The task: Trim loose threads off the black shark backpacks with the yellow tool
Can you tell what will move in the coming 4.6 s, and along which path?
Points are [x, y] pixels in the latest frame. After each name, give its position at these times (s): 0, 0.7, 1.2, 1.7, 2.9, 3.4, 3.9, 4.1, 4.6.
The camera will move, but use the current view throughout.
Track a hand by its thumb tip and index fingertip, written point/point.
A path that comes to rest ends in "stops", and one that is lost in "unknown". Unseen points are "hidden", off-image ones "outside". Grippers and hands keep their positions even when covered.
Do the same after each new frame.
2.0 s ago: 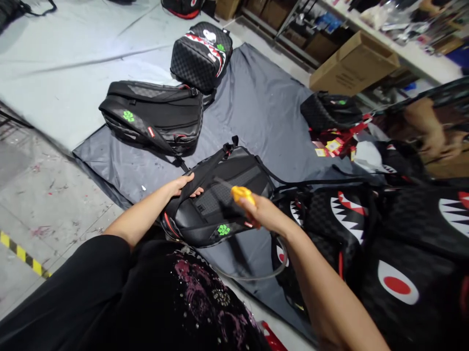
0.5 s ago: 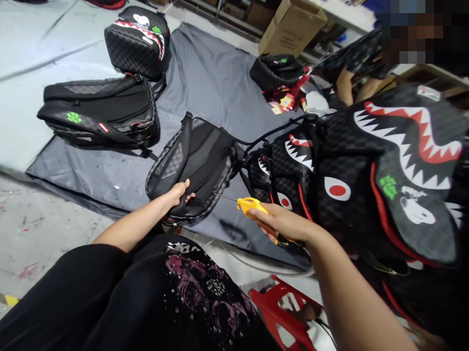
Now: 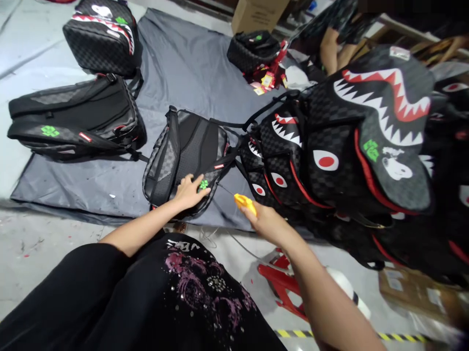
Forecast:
yellow tool with metal nozzle: [220, 203] [191, 213] [202, 207] hidden [185, 250] [180, 232] [188, 224] [190, 219] [194, 238]
black shark backpack: [188, 162] [189, 162] [188, 161] [189, 166] [189, 158] [180, 162] [192, 153] [210, 143] [191, 159]
left hand: [204, 186]/[199, 174] [164, 169]/[174, 175] [159, 168]/[171, 171] [162, 167]/[175, 170] [158, 161]/[176, 173] [168, 202]/[179, 187] [197, 183]/[203, 178] [206, 165]/[203, 157] [175, 212]/[187, 193]

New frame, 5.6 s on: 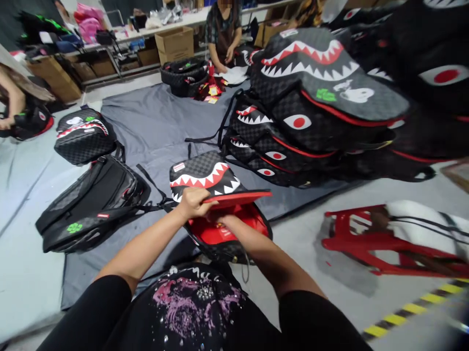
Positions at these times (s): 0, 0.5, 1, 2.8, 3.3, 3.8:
yellow tool with metal nozzle: hidden hidden hidden hidden [247, 183] [238, 179]
black shark backpack: [214, 200] [202, 198] [202, 200] [208, 188] [208, 178] [206, 181]
left hand: [222, 203]/[210, 206] [210, 195]/[204, 205] [198, 183]/[196, 192] [232, 224]/[234, 222] unknown

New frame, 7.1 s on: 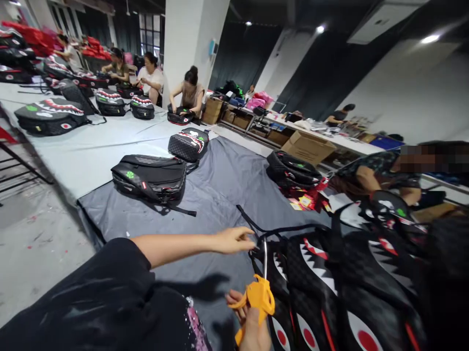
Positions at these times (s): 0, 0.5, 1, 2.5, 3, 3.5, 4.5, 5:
yellow tool with metal nozzle: [259, 297] [201, 244] [168, 241] [179, 216] [192, 228] [202, 252] [221, 264] [174, 283]
black shark backpack: [150, 179] [148, 169] [148, 174] [166, 203] [160, 202] [161, 201] [169, 202] [170, 202]
left hand: [251, 244]/[251, 233] [150, 200]/[160, 181] [171, 221]/[178, 203] [159, 200]/[164, 208] [170, 224]/[175, 213] [165, 254]/[174, 238] [178, 226]/[180, 218] [153, 206]/[156, 207]
right hand: [254, 306]/[242, 292] [201, 244]/[193, 254] [174, 234]/[170, 251] [181, 210]/[184, 224] [198, 219]/[200, 234] [207, 239]/[210, 258] [218, 265]/[215, 284] [170, 281]/[170, 295]

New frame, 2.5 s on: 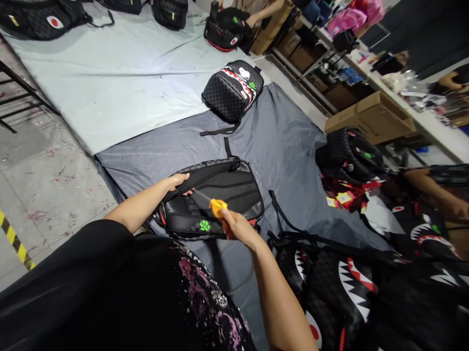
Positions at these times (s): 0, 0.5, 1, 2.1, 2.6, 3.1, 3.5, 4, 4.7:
yellow tool with metal nozzle: [219, 210] [234, 228] [242, 257] [262, 274] [203, 268] [199, 255] [208, 245] [206, 245] [205, 258]
black shark backpack: [211, 198] [207, 199] [209, 200] [231, 219] [218, 200] [215, 193] [219, 190] [214, 182] [221, 183]
left hand: [189, 174]/[195, 185] [201, 206]/[207, 193] [195, 238]/[205, 223] [215, 218]/[217, 206] [183, 182]/[186, 183] [195, 187]/[199, 199] [196, 189]/[201, 199] [196, 183]/[203, 197] [198, 180]/[208, 199]
right hand: [224, 204]/[224, 219] [246, 221]/[242, 236] [253, 248]/[250, 263] [261, 279]/[249, 286] [201, 269]/[198, 274] [194, 256]/[196, 262] [203, 242]/[204, 248] [203, 243]/[204, 249] [202, 262]/[199, 264]

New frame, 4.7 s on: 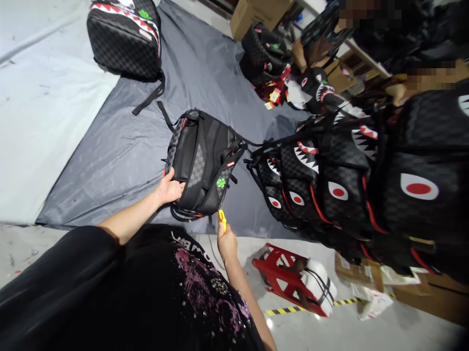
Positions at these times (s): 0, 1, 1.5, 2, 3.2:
yellow tool with metal nozzle: [222, 219] hidden hidden [227, 220] [210, 233]
black shark backpack: [203, 164] [201, 168] [208, 160] [232, 147] [187, 164]
left hand: [172, 168]/[193, 177] [193, 213]/[209, 199] [211, 186]/[223, 171] [222, 174]/[217, 182] [177, 199]/[190, 184]

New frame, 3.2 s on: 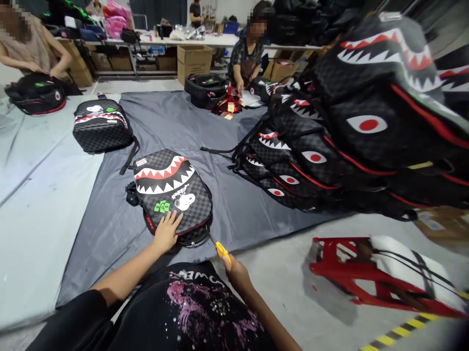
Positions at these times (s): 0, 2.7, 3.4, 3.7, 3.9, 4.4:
yellow tool with metal nozzle: [223, 253] [216, 236] [213, 212] [221, 211] [210, 214] [237, 218]
black shark backpack: [171, 195] [184, 195] [194, 189] [196, 190] [194, 187] [192, 187]
left hand: [175, 230]/[182, 211] [186, 185]/[183, 196] [190, 182]/[183, 194] stops
right hand: [223, 255]/[221, 257] [212, 237]/[220, 242] [208, 216]/[214, 218] [211, 217]/[218, 217] [210, 218]/[217, 218] [235, 212]/[246, 224]

